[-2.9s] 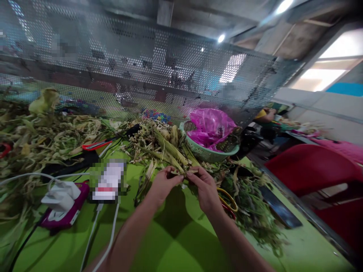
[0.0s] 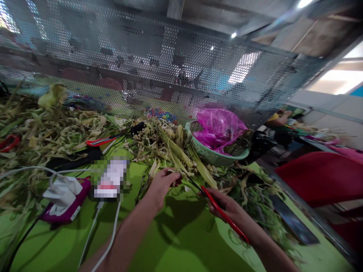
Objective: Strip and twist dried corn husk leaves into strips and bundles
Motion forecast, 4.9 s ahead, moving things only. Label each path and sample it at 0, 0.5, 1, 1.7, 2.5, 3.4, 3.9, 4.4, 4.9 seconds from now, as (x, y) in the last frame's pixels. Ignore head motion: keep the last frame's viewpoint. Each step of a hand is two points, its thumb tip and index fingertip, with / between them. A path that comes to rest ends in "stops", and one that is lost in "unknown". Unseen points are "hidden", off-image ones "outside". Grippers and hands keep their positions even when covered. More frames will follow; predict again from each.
twisted corn husk strip: (178, 175) (178, 174) (184, 174) (200, 176) (192, 175) (192, 177) (191, 176) (191, 176) (186, 172)
left hand: (181, 173)/(177, 175) (181, 172)/(177, 173) (184, 178)/(182, 169) (199, 176)/(196, 175) (190, 174)/(188, 174) (191, 173)/(187, 174) (191, 173)/(187, 174) (190, 173)/(187, 174) (185, 170)/(184, 171)
right hand: (206, 206)/(197, 192) (208, 203)/(202, 191) (206, 183)/(201, 180) (204, 177)/(199, 175) (222, 210)/(209, 194) (214, 205)/(205, 188) (212, 207)/(203, 188) (214, 207)/(203, 190) (208, 203)/(203, 191)

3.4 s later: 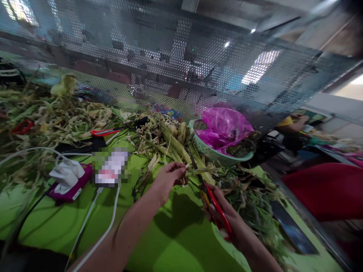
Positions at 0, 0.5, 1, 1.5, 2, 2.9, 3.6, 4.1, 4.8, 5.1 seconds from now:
red and yellow handled scissors: (210, 196) (207, 196) (206, 195) (209, 196) (200, 201) stops
twisted corn husk strip: (189, 172) (188, 171) (188, 171) (184, 167) (184, 170) (189, 173) (196, 173) (199, 179) (198, 175) (197, 179)
left hand: (188, 168)/(185, 169) (189, 168)/(185, 169) (187, 169)/(185, 169) (183, 165)/(182, 166) (181, 171)/(182, 163) (190, 171)/(184, 167) (196, 178)/(192, 179) (203, 186)/(195, 184) (196, 180)/(192, 180) (198, 178)/(190, 180)
right hand: (208, 202)/(202, 185) (206, 203)/(200, 185) (208, 203)/(199, 187) (203, 199)/(199, 188) (205, 180)/(200, 175) (195, 180)/(194, 181) (213, 175)/(211, 169) (203, 177)/(203, 179) (204, 175)/(204, 177) (202, 179)/(205, 183)

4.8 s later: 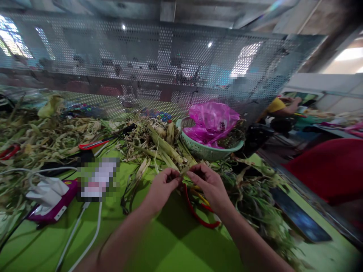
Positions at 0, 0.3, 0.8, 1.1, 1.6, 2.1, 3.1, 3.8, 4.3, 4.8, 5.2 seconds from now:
twisted corn husk strip: (184, 173) (183, 176) (182, 177) (185, 178) (183, 179) (184, 178) (181, 177) (176, 170) (182, 177) (181, 179) (181, 175)
left hand: (183, 178)/(180, 179) (183, 176)/(177, 179) (182, 176)/(178, 178) (186, 180)/(181, 180) (185, 179)/(180, 181) (183, 180)/(179, 182) (180, 173)/(177, 179) (173, 169)/(171, 175) (182, 181)/(181, 180) (182, 181)/(181, 182) (179, 175)/(178, 175)
right hand: (188, 172)/(191, 174) (188, 176)/(191, 180) (190, 171)/(188, 181) (188, 175)/(190, 176) (187, 178)/(191, 178) (191, 174)/(188, 161) (184, 176)/(186, 180) (192, 169)/(194, 164) (183, 177)/(188, 178) (184, 177)/(186, 180) (187, 175)/(188, 174)

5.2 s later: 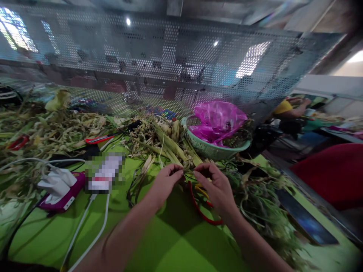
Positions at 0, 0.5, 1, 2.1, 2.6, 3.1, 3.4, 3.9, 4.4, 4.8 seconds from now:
left hand: (186, 172)/(185, 172) (190, 178)/(185, 174) (189, 176)/(186, 173) (190, 173)/(185, 175) (190, 172)/(186, 176) (190, 173)/(184, 176) (186, 167)/(185, 174) stops
right hand: (194, 172)/(195, 171) (192, 173)/(194, 176) (193, 173)/(192, 171) (191, 175)/(192, 175) (192, 176)/(193, 175) (192, 174)/(193, 177) (193, 172)/(194, 175) (199, 169)/(195, 167) (186, 178)/(188, 180) (191, 173)/(191, 177)

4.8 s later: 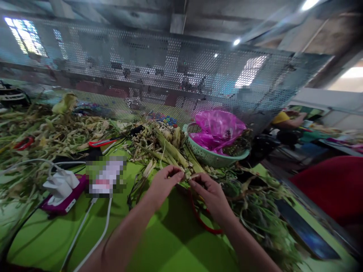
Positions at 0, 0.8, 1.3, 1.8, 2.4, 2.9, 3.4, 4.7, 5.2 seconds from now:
red and yellow handled scissors: (197, 206) (197, 206) (197, 206) (192, 198) (202, 183) (192, 190) (192, 189) (194, 207) (194, 207)
twisted corn husk strip: (187, 177) (187, 183) (179, 173) (169, 165) (169, 164) (171, 168) (172, 169) (187, 178) (190, 182)
left hand: (185, 174)/(183, 175) (189, 186)/(190, 189) (177, 171)/(176, 172) (171, 163)/(168, 166) (169, 164)/(167, 168) (171, 169)/(170, 169) (171, 170)/(170, 170) (189, 181)/(184, 174) (191, 182)/(188, 184)
right hand: (191, 179)/(191, 184) (191, 181)/(191, 180) (198, 195)/(194, 188) (205, 208)/(194, 195) (203, 184)/(194, 176) (190, 195)/(182, 179) (187, 194)/(181, 184) (194, 183)/(193, 180) (192, 181)/(194, 184)

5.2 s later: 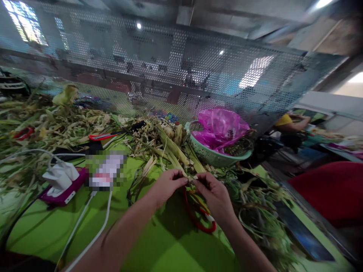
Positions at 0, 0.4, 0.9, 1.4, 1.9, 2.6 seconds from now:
left hand: (192, 179)/(189, 181) (191, 183)/(188, 179) (190, 187)/(189, 184) (192, 185)/(188, 184) (191, 183)/(188, 182) (185, 173)/(182, 170)
right hand: (193, 179)/(195, 181) (192, 179)/(194, 178) (193, 179)/(195, 180) (193, 179)/(195, 179) (193, 179)/(193, 177) (187, 186)/(188, 187)

